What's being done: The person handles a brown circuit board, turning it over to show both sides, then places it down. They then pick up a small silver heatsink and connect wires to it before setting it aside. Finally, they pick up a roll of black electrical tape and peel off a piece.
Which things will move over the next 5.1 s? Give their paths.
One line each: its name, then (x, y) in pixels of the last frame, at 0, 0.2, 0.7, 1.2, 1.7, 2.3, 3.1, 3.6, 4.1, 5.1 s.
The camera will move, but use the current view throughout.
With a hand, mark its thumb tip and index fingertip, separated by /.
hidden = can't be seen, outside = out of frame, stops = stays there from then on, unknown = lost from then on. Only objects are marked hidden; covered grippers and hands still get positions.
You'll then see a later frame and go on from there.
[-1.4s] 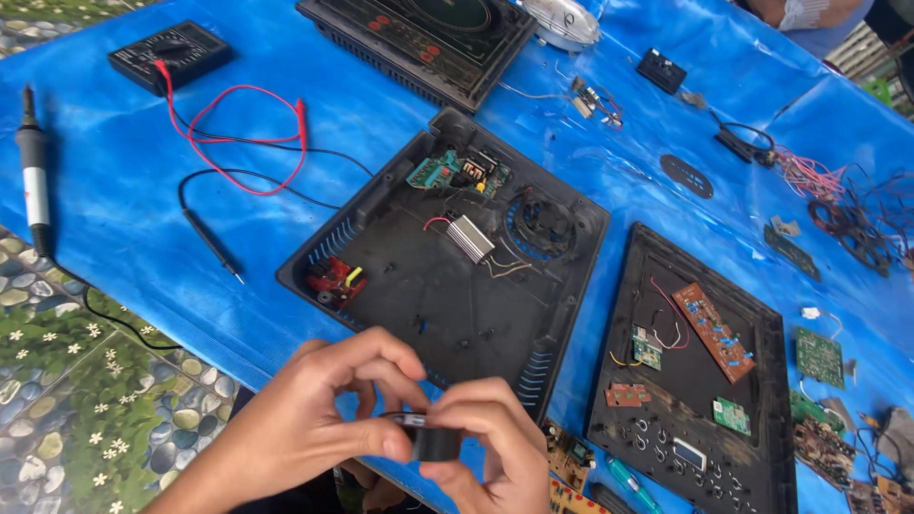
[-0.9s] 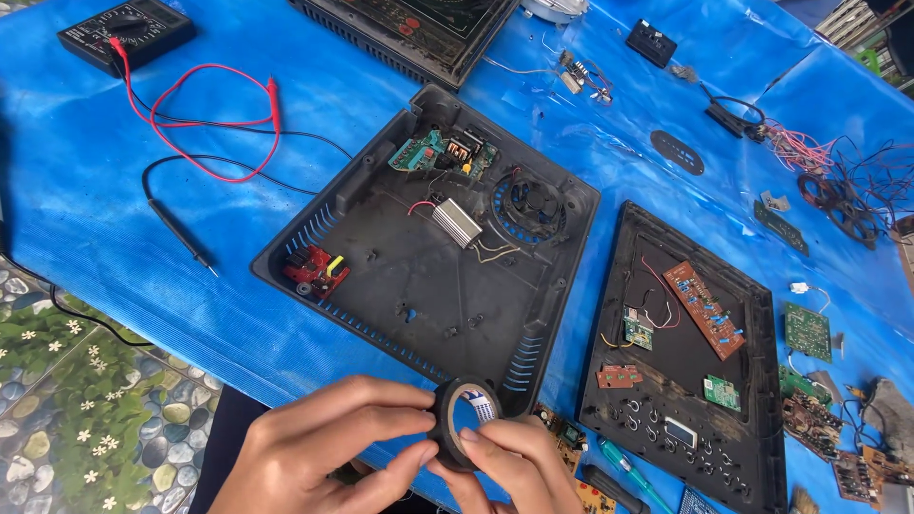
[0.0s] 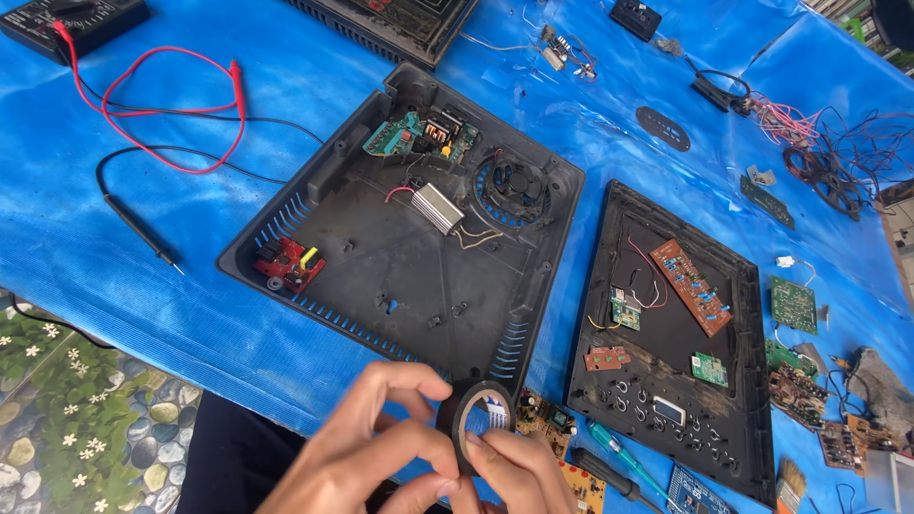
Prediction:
roll of black electrical tape: (477, 425) (487, 427) (483, 436) (474, 450) (484, 438) (483, 443) (492, 498) (510, 478) (543, 494) outside
left hand: (447, 466)/(441, 463) (449, 458)/(456, 452) (440, 440)/(434, 439) (431, 442)/(424, 452) (445, 451)/(454, 430) (451, 443)/(439, 451) (454, 497)/(460, 486) (491, 485)/(499, 444) (516, 481)/(517, 486) (561, 510)/outside
right hand: (455, 458)/(465, 432) (453, 455)/(469, 433) (447, 458)/(464, 441) (456, 484)/(451, 453) (447, 458)/(464, 446) (447, 451)/(473, 446) (499, 510)/(481, 492) (481, 506)/(502, 484) outside outside

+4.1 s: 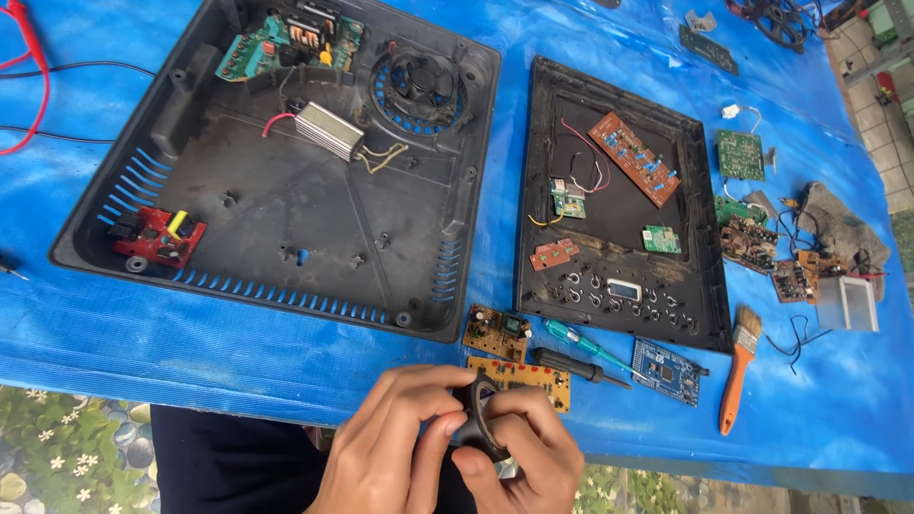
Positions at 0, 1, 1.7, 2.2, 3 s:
roll of black electrical tape: (484, 417) (548, 460) (483, 436) (431, 419) (450, 410)
teal tester screwdriver: (583, 343) (583, 343) (583, 343) (566, 336) (647, 351)
left hand: (447, 415)/(454, 417) (516, 420)/(539, 420) (443, 405)/(450, 403) (390, 385)/(395, 398) (409, 367)/(417, 381)
right hand: (466, 450)/(470, 447) (565, 493)/(545, 492) (586, 414)/(582, 403) (580, 353)/(577, 340) (637, 316)/(578, 353)

